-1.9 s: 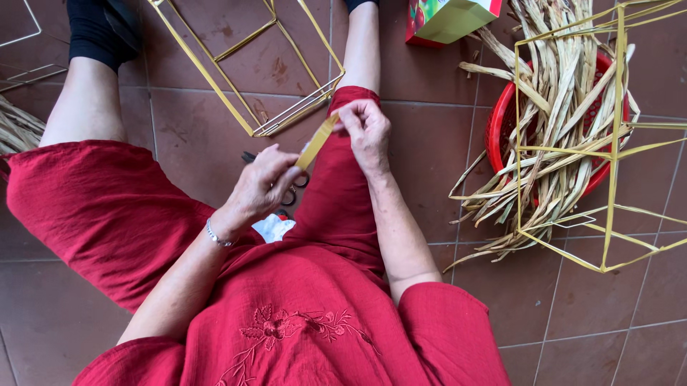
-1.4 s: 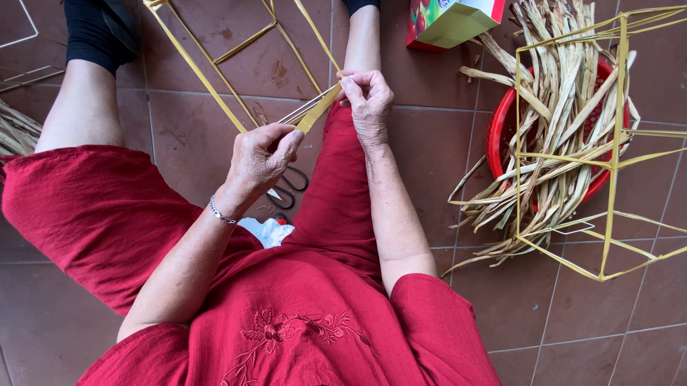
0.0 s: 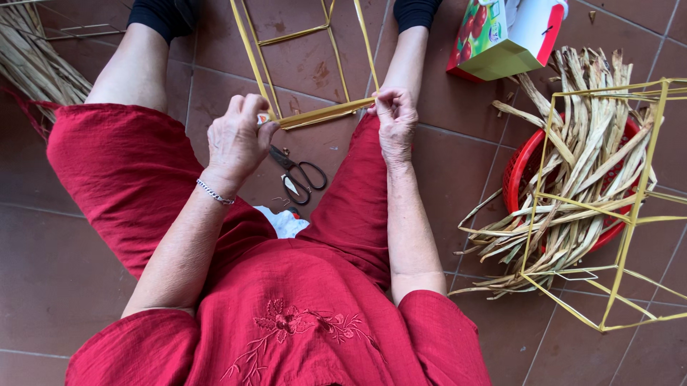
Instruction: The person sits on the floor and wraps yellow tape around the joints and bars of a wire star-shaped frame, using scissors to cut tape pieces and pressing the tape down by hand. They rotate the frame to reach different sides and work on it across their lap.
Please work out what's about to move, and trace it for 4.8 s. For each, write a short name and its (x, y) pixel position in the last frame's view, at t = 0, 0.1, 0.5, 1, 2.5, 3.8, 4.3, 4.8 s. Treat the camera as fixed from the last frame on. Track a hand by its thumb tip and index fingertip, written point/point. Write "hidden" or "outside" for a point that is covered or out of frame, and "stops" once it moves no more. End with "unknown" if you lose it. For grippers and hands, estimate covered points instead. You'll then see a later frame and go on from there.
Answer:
yellow-taped wire frame: (301, 43) (301, 42) (302, 41) (308, 39) (302, 40) (323, 37) (315, 3) (327, 11)
roll of yellow tape: (261, 120) (228, 132) (234, 124) (241, 127) (267, 136) (292, 146) stops
left hand: (276, 125)/(266, 115) (275, 129)/(278, 118) (286, 123)/(278, 123) (295, 128)/(287, 126) (288, 145)/(276, 123) (283, 86)/(286, 92) (288, 70)/(284, 51) (291, 71)/(297, 51)
right hand: (378, 95)/(381, 96) (377, 97)/(372, 94) (374, 101)/(374, 94) (371, 108)/(373, 107) (372, 117)/(361, 117) (310, 154)/(310, 148) (312, 137)/(313, 136) (309, 143)/(311, 138)

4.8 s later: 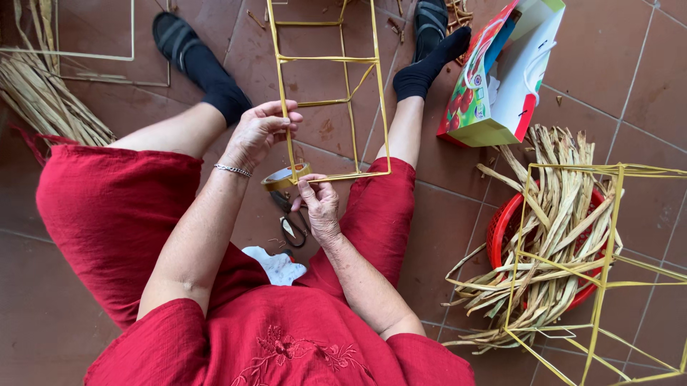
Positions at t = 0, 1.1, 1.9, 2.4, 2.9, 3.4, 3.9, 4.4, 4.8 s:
yellow-taped wire frame: (325, 73) (331, 102) (308, 109) (307, 158) (315, 150) (328, 142) (332, 116) (314, 61) (308, 58)
roll of yellow tape: (286, 177) (280, 201) hidden hidden hidden hidden hidden (269, 176) (267, 175)
left hand: (290, 116)/(297, 100) (286, 107)/(293, 117) (367, 144)/(357, 136) (324, 143)/(316, 147) (315, 147)/(308, 142) (317, 157)/(314, 144) (301, 172)/(299, 155) (346, 174)/(344, 175) (349, 169)/(341, 172)
right hand: (300, 179)/(301, 175) (298, 211)/(307, 194) (360, 218)/(357, 207) (288, 189)/(299, 179) (294, 180)/(300, 174) (309, 177)/(309, 170) (335, 177)/(330, 168) (373, 159)/(367, 154) (385, 145)/(384, 135)

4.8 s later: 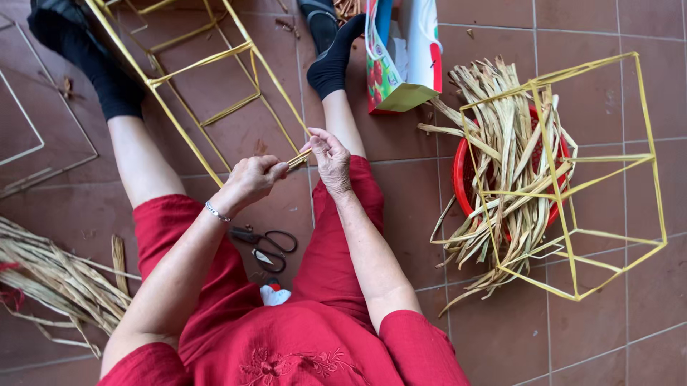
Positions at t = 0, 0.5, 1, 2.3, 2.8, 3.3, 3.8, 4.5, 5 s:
yellow-taped wire frame: (199, 75) (232, 111) (240, 119) (226, 108) (229, 110) (232, 110) (232, 107) (231, 92) (230, 89)
roll of yellow tape: (209, 201) (206, 200) (235, 183) hidden hidden (233, 207) (225, 219) (189, 186) (161, 161)
black metal scissors: (266, 247) (266, 247) (266, 247) (286, 227) (270, 220) (264, 221) (272, 232) (276, 236) (276, 236)
left hand: (287, 165)/(284, 171) (270, 175)/(267, 172) (224, 192)/(217, 178) (225, 196)/(221, 190) (227, 195)/(224, 192) (231, 195)/(231, 193) (220, 204)/(222, 205) (252, 208)/(251, 205) (213, 163)/(216, 160)
right hand: (309, 131)/(306, 121) (312, 135)/(315, 124) (251, 218)/(259, 212) (279, 235)/(281, 218) (259, 228)/(260, 206) (246, 227)/(252, 205) (256, 237)/(262, 214) (233, 179)/(237, 173) (240, 177)/(250, 178)

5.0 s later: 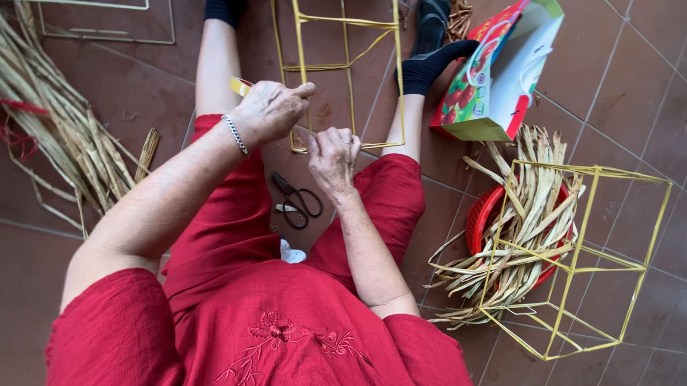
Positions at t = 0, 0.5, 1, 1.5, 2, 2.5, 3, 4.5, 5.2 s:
yellow-taped wire frame: (338, 54) (338, 53) (337, 75) (338, 105) (358, 105) (359, 138) (359, 138) (349, 128) (348, 131)
roll of yellow tape: (245, 89) (242, 71) (278, 172) (285, 153) (295, 151) (341, 207) (343, 217) hidden (211, 148)
left hand: (290, 114)/(294, 112) (288, 102)/(295, 101) (280, 170)/(278, 164) (289, 138)/(289, 136) (290, 128)/(291, 124) (342, 213)/(355, 199) (343, 239)/(354, 193) (294, 134)/(269, 127) (297, 134)/(279, 118)
right hand: (307, 138)/(315, 143) (298, 142)/(309, 137) (385, 145)/(400, 129) (393, 141)/(389, 142) (432, 143)/(432, 129) (369, 213)/(377, 201) (373, 209)/(377, 212) (390, 162)/(395, 167) (388, 166)/(399, 167)

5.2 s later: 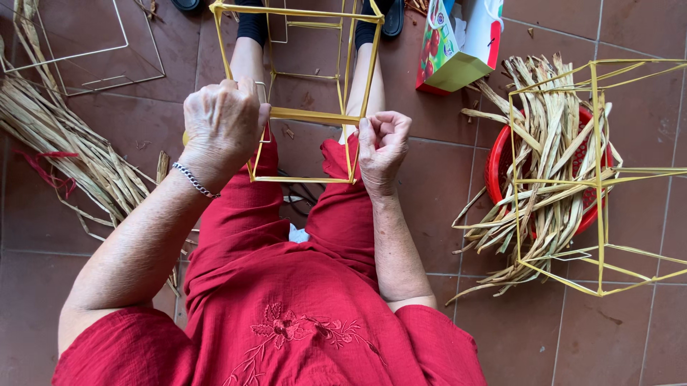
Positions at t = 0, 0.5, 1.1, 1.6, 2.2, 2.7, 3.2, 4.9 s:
yellow-taped wire frame: (301, 86) (300, 86) (297, 73) (307, 43) (306, 35) (308, 24) (322, 24) hidden
roll of yellow tape: (190, 137) (199, 141) (213, 123) (215, 64) (223, 41) (239, 38) (258, 48) hidden
left hand: (267, 110)/(245, 98) (269, 125)/(262, 122) (275, 110)/(268, 110) (281, 47)/(274, 51) (290, 30)/outside (285, 17)/(283, 13) (296, 27)/(293, 30) unknown
right hand: (365, 121)/(375, 119) (355, 125)/(353, 115) (353, 107)/(358, 113) (367, 39)/(362, 14) outside outside outside (281, 206)/(291, 199)

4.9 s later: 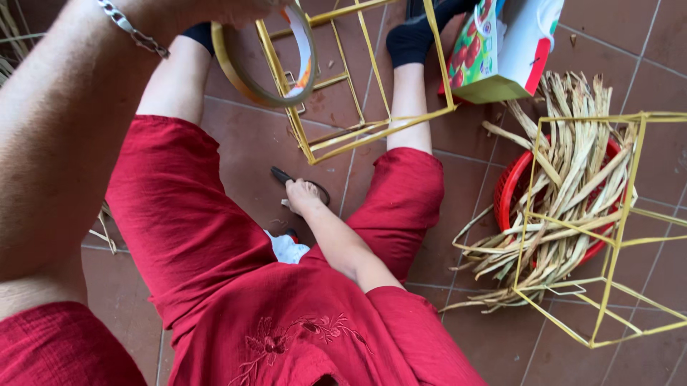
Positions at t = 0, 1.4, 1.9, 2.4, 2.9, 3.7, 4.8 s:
yellow-taped wire frame: hidden (349, 41) (333, 28) (339, 24) (338, 18) (344, 16) (348, 13)
roll of yellow tape: hidden (255, 50) (263, 37) (244, 58) (256, 61) (269, 67) (272, 68)
black metal scissors: (301, 188) (291, 209) (388, 9) outside (389, 58) (372, 77) (368, 85)
right hand: (278, 202)/(289, 194) (289, 222)/(288, 199) (368, 31)/outside outside (386, 35)/(361, 62) (357, 24)/(349, 89) (350, 17)/(333, 91)

